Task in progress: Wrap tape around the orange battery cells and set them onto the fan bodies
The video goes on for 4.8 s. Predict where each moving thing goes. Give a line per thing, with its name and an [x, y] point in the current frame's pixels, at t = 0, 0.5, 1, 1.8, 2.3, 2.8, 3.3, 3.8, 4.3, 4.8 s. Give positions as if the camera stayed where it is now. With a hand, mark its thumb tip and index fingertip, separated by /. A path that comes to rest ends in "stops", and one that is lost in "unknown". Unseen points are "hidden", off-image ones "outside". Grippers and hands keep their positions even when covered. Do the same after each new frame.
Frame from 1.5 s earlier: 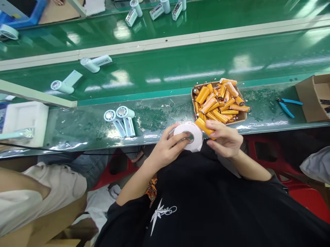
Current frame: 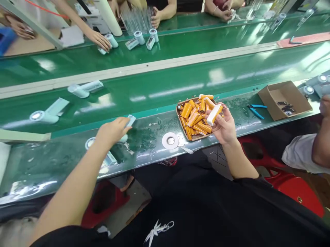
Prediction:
white tape roll: [170, 141] [170, 141] [170, 141] [170, 141] [166, 138] [162, 139] [167, 145] [173, 142] [172, 143] [172, 140]
orange battery cell: [214, 114] [226, 119] [162, 89] [170, 93] [181, 98] stops
orange battery cell: hidden hidden hidden hidden hidden hidden [205, 121] [197, 123] [186, 133] [187, 131]
light blue fan body: [127, 126] [142, 114] [157, 99] [163, 98] [172, 97] stops
left hand: [135, 125]/[132, 123] [143, 120]/[143, 120] [158, 94]/[158, 97] [162, 87]/[162, 89] [164, 147]/[169, 142] [163, 145]/[168, 140] [166, 150]/[170, 146] [170, 148]/[177, 144] [170, 149]/[178, 143] [174, 147]/[181, 139]
right hand: [215, 114]/[214, 102] [220, 121]/[223, 108] [166, 93]/[160, 86] [158, 98]/[162, 95] [198, 115]/[194, 115] [191, 171]/[197, 170] [203, 125]/[202, 117] [199, 125]/[206, 120] [186, 146]/[184, 130] [186, 140]/[184, 127]

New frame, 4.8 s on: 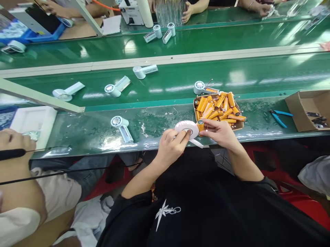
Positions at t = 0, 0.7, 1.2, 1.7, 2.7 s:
white tape roll: [187, 130] [174, 135] stops
orange battery cell: [201, 126] hidden hidden [239, 105] [182, 86]
light blue fan body: [122, 128] [122, 128] [131, 113] [173, 91] [178, 90]
left hand: [186, 138]/[194, 132] [175, 147]/[175, 139] [127, 119]/[130, 114] [172, 91]/[171, 85] [176, 86]/[177, 86]

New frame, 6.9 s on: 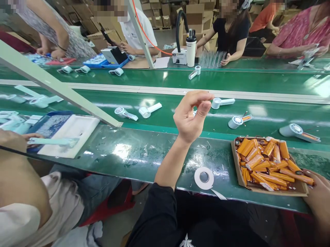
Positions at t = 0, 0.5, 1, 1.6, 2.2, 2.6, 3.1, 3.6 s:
left hand: [208, 106]/[211, 99] [206, 105]/[210, 105] [204, 102]/[208, 106] [197, 103]/[202, 106] [192, 100]/[203, 106] [187, 103]/[205, 98] [204, 100]/[201, 112] [221, 103]/[205, 113]

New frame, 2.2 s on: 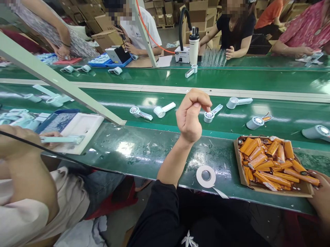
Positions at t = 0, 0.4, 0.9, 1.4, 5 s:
left hand: [196, 99]/[206, 105] [192, 102]/[208, 97] [208, 99]/[204, 111] [225, 102]/[208, 112] [221, 104]/[217, 119]
right hand: [305, 179]/[305, 174] [304, 178]/[304, 174] [302, 180]/[300, 175] [302, 177]/[297, 174] [303, 176]/[294, 165]

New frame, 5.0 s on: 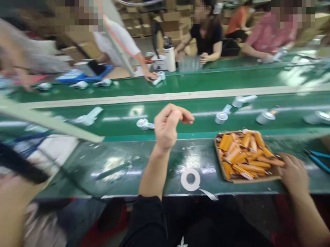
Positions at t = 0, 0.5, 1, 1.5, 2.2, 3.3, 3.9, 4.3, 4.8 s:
white tape roll: [190, 179] [191, 180] [170, 157] [176, 157] [213, 177] [241, 224] [197, 180] [180, 163] [180, 163]
orange battery cell: hidden hidden hidden [239, 158] [250, 171] outside [324, 175] [312, 168] [312, 167]
light blue fan body: [243, 101] [243, 101] [243, 101] [243, 101] [243, 101] [243, 101] [243, 101] outside [299, 105]
light blue fan body: [223, 115] [223, 115] [223, 115] [223, 115] [223, 115] [223, 115] [223, 115] [223, 115] [262, 120]
left hand: [183, 111]/[185, 125] [194, 194]/[197, 181] [171, 167]/[171, 159] [176, 169]/[179, 160] [209, 186]/[218, 182] [226, 222]/[239, 227] [255, 108]/[252, 100] [277, 119]/[283, 109] [258, 131]/[264, 120]
right hand: [280, 165]/[272, 155] [276, 162]/[273, 159] [291, 163]/[288, 161] [235, 164]/[226, 158] [251, 174]/[258, 169] outside [325, 175]/outside [317, 171]/[321, 177] [315, 168]/[320, 169]

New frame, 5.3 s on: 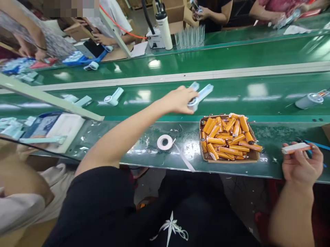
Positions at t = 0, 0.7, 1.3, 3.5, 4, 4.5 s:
orange battery cell: [296, 148] [293, 128] [234, 103] hidden hidden [256, 104]
light blue fan body: [191, 89] [177, 116] [222, 105] hidden hidden [248, 106]
light blue fan body: [199, 97] [126, 139] stops
left hand: [191, 111]/[196, 100] [171, 119]/[175, 121] [224, 108]/[225, 109] [164, 153]/[160, 144] [165, 152]/[162, 145] [172, 154]/[172, 150]
right hand: [289, 151]/[312, 146] [283, 133]/[317, 123] [233, 110]/[233, 102] unknown

